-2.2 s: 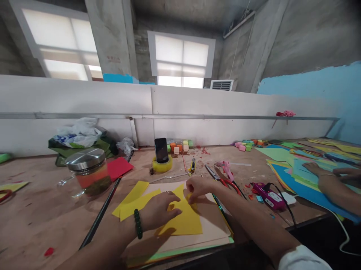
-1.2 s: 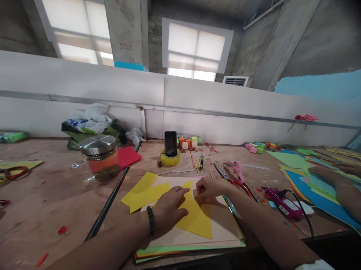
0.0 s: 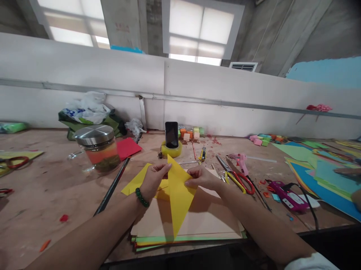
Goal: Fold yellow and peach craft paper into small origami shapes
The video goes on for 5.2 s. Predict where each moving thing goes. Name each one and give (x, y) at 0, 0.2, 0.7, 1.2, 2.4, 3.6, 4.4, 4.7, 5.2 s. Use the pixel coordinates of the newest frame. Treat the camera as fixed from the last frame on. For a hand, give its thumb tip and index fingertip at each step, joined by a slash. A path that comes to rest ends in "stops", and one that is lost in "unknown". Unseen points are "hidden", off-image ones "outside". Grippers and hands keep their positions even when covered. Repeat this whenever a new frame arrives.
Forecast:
yellow square paper sheet: (180, 192) (181, 188) (187, 174) (177, 170) (173, 182) (178, 185) (181, 191) stops
left hand: (175, 164)/(175, 169) (170, 160)/(169, 160) (191, 192)/(183, 162) (174, 168)/(174, 164) (166, 160)/(174, 169) (185, 178)/(182, 182) (186, 181)/(173, 186) (186, 180)/(171, 187) (186, 180)/(181, 184)
right hand: (185, 184)/(185, 183) (186, 176)/(187, 173) (186, 169)/(190, 154) (190, 165)/(190, 156) (185, 185)/(179, 187) (183, 177)/(196, 181) (183, 179)/(192, 184) stops

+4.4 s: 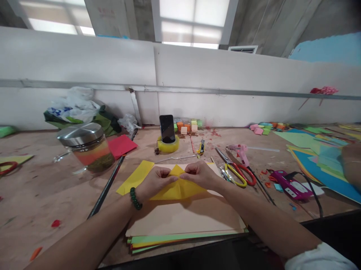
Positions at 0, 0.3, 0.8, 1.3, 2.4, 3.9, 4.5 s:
yellow square paper sheet: (178, 188) (178, 188) (176, 191) (176, 193) (171, 183) (182, 197) (190, 189)
left hand: (182, 178)/(169, 184) (182, 176)/(167, 184) (182, 177)/(177, 181) (180, 176)/(174, 181) (168, 162)/(165, 167) (181, 185)/(170, 190) (180, 197)/(181, 202)
right hand: (179, 175)/(189, 180) (179, 174)/(190, 180) (179, 177)/(191, 182) (178, 180)/(190, 183) (188, 180)/(198, 180) (178, 184)/(182, 178) (184, 176)/(180, 168)

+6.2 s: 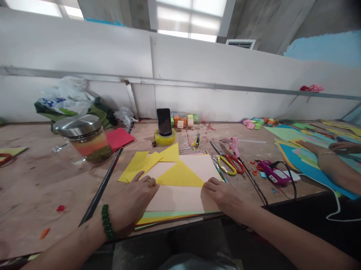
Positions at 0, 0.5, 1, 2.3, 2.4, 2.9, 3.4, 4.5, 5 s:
yellow square paper sheet: (180, 176) (179, 176) (179, 176) (173, 178) (173, 179) (184, 181) (183, 184) (178, 190) (170, 181)
left hand: (153, 192)/(157, 196) (139, 198)/(150, 193) (150, 190)/(154, 188) (170, 162)/(180, 177) (173, 167)/(180, 179) (179, 195)/(181, 199) (165, 209)/(172, 210) (177, 172)/(178, 161) (172, 165)/(181, 165)
right hand: (211, 194)/(208, 199) (214, 193)/(210, 197) (219, 195)/(211, 195) (188, 175)/(181, 165) (188, 174)/(181, 164) (192, 185)/(191, 174) (203, 185)/(204, 180) (185, 178)/(185, 174) (183, 166)/(175, 164)

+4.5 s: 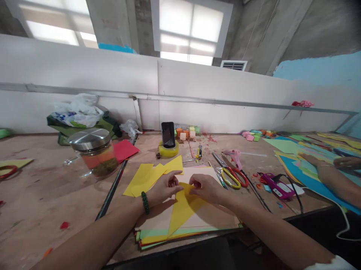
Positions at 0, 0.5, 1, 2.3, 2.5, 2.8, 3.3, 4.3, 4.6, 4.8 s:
yellow square paper sheet: (183, 204) (177, 195) (181, 197) (190, 201) (191, 196) (191, 194) (190, 197) (190, 204) (192, 209) (192, 209)
left hand: (183, 185)/(182, 173) (179, 178)/(186, 178) (185, 182)/(191, 183) (183, 226)/(186, 209) (182, 201)/(175, 210) (181, 195)/(173, 201) (172, 192)/(171, 196) (171, 196)/(170, 201) (174, 197)/(173, 199) (178, 199)/(178, 183)
right hand: (190, 191)/(190, 187) (190, 179)/(181, 177) (197, 185)/(187, 179) (219, 213)/(213, 208) (206, 198)/(205, 197) (205, 192)/(206, 195) (203, 194)/(203, 185) (194, 201)/(195, 193) (201, 210)/(197, 201) (201, 205)/(198, 203)

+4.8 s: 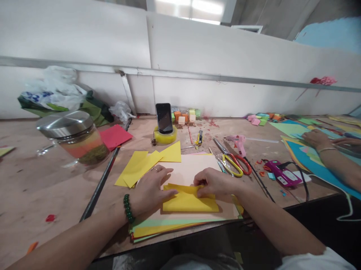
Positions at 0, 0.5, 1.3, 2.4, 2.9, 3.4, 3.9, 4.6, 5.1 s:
yellow square paper sheet: (189, 200) (183, 180) (180, 179) (181, 172) (181, 172) (181, 173) (179, 184) (173, 185) (177, 184)
left hand: (174, 189)/(174, 173) (175, 178)/(169, 183) (171, 170)/(158, 180) (166, 167)/(164, 167) (165, 166)/(162, 169) (164, 167)/(162, 171) (162, 179)/(173, 175) (173, 203)/(177, 200) (172, 207)/(173, 206)
right hand: (198, 195)/(196, 192) (192, 171)/(193, 169) (191, 169)/(192, 159) (197, 161)/(198, 152) (197, 161)/(199, 152) (196, 161)/(198, 151) (192, 175)/(187, 167) (187, 189)/(179, 194) (185, 206)/(188, 206)

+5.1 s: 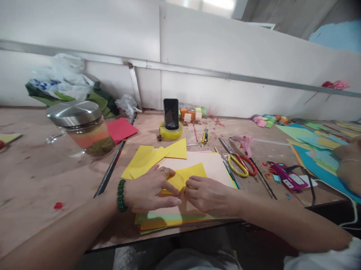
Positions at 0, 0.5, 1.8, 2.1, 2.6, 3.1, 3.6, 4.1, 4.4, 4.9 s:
yellow square paper sheet: (183, 180) (185, 181) (184, 180) (184, 181) (187, 178) (189, 179) (191, 186) (191, 183) (191, 180) (187, 188)
left hand: (179, 203)/(179, 202) (178, 204)/(185, 190) (165, 237)/(166, 198) (161, 196)/(158, 187) (169, 170)/(171, 172) (164, 185)/(173, 183) (174, 206)/(179, 192) (174, 198)/(180, 192) (184, 206)/(189, 199) (171, 204)/(173, 208)
right hand: (191, 202)/(193, 202) (208, 197)/(205, 201) (213, 198)/(212, 201) (213, 199)/(208, 199) (215, 187)/(205, 173) (208, 189)/(206, 192) (208, 194)/(199, 198) (211, 192)/(201, 195) (203, 199)/(196, 201) (209, 192)/(203, 195)

